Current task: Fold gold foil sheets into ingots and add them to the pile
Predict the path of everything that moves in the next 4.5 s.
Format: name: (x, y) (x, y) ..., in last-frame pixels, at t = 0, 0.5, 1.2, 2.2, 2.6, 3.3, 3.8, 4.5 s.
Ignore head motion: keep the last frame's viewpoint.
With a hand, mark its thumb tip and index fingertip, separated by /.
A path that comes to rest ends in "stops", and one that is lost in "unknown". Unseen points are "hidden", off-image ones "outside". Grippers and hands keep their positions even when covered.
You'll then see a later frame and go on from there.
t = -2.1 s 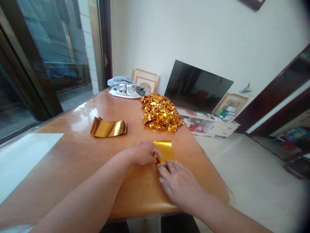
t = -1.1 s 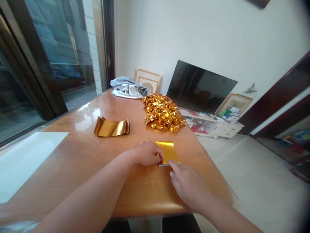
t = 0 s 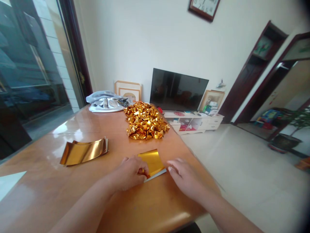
gold foil sheet: (153, 163) (153, 163) (152, 151) (160, 166) (160, 177) (157, 164) (157, 159) (157, 160)
left hand: (142, 178)/(148, 179) (143, 175)/(145, 175) (148, 155)/(148, 155) (148, 165)/(146, 164) (144, 167)/(149, 172) (149, 171)/(147, 172) (148, 167)/(141, 172) (148, 167)/(143, 172)
right hand: (171, 167)/(166, 165) (168, 169)/(168, 172) (156, 166)/(156, 169) (165, 172)/(166, 170) (169, 171)/(165, 172) (169, 168)/(172, 174) (167, 166)/(172, 172) (167, 166)/(171, 171)

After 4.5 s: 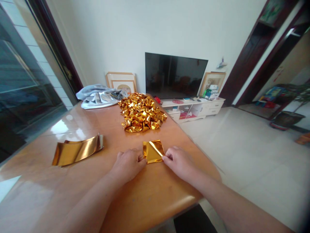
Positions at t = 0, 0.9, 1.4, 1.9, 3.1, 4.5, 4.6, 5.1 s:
left hand: (145, 160)/(140, 165) (150, 163)/(160, 162) (147, 162)/(160, 162) (147, 162)/(159, 162) (141, 161)/(148, 162) (140, 161)/(146, 160) stops
right hand: (165, 156)/(169, 161) (165, 156)/(169, 160) (170, 156)/(172, 158) (170, 166)/(168, 163) (156, 172)/(156, 171) (166, 170)/(159, 166) (169, 170)/(161, 165) (172, 167)/(171, 167)

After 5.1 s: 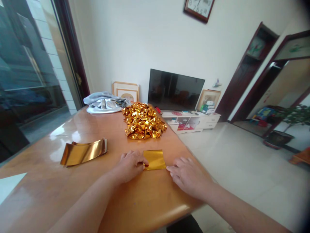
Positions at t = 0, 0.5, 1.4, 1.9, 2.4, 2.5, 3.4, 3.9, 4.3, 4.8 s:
gold foil sheet: (155, 160) (154, 160) (155, 160) (154, 159) (153, 175) (152, 176) (151, 179) (153, 177) (154, 176) (153, 170)
left hand: (143, 165)/(147, 166) (144, 166)/(148, 168) (151, 165)/(152, 159) (149, 155)/(148, 157) (147, 162)/(146, 161) (144, 165)/(144, 164) (137, 161)/(142, 162) (148, 174)/(146, 176) (153, 193)/(147, 175) (157, 182)/(146, 175)
right hand: (172, 173)/(171, 174) (167, 166)/(167, 170) (168, 158)/(167, 161) (167, 152)/(165, 156) (165, 161)/(163, 158) (165, 163)/(164, 165) (158, 173)/(156, 171) (159, 178)/(155, 168) (164, 186)/(159, 171) (163, 175)/(160, 175)

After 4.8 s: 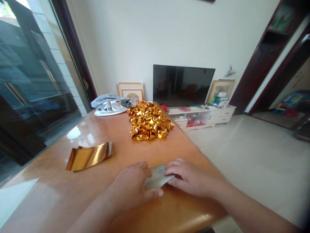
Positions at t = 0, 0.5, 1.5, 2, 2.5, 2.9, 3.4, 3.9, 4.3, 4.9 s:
gold foil sheet: (158, 177) (158, 171) (154, 173) (153, 172) (153, 173) (152, 173) (156, 172) stops
left hand: (162, 191)/(151, 182) (153, 171)/(151, 176) (144, 172)/(147, 171) (146, 173)/(144, 172) (146, 174)/(143, 173) (144, 174)/(141, 173) (149, 179)/(152, 184) (152, 172)/(152, 179) (152, 172)/(156, 174) (153, 174)/(155, 176)
right hand: (169, 183)/(166, 182) (166, 171)/(167, 166) (162, 183)/(160, 179) (162, 183)/(159, 177) (162, 183)/(159, 177) (162, 182)/(160, 176) (162, 182)/(160, 177) (162, 183)/(160, 174) (162, 184)/(160, 174) (165, 194)/(161, 170)

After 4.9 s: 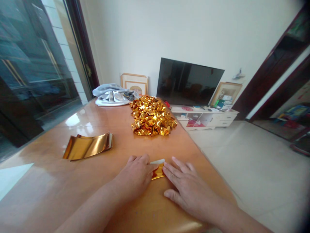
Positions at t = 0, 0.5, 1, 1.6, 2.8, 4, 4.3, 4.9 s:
right hand: (165, 194)/(162, 168) (163, 204)/(162, 168) (149, 215)/(155, 175) (142, 225)/(151, 177) outside/(142, 183) (160, 201)/(161, 181) (157, 198)/(158, 172) (160, 186)/(159, 166)

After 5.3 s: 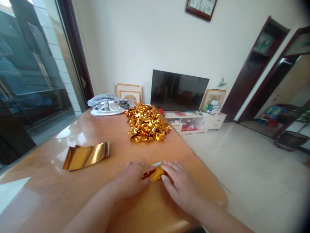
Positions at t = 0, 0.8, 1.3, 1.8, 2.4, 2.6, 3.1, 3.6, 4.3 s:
gold foil sheet: (155, 173) (152, 175) (153, 171) (154, 168) (155, 171) (154, 172) (151, 167) (150, 166) (150, 170)
left hand: (152, 177)/(156, 177) (143, 176)/(146, 168) (145, 171)/(147, 170) (149, 168)/(148, 170) (150, 171)/(150, 169) (152, 168)/(150, 168) (148, 168)/(146, 163) (151, 171)/(148, 165) (139, 181)/(145, 184)
right hand: (166, 177)/(160, 167) (163, 167)/(162, 167) (163, 159)/(161, 155) (161, 159)/(160, 153) (160, 159)/(160, 155) (159, 160)/(160, 155) (164, 161)/(163, 152) (154, 180)/(150, 180) (153, 180)/(149, 182)

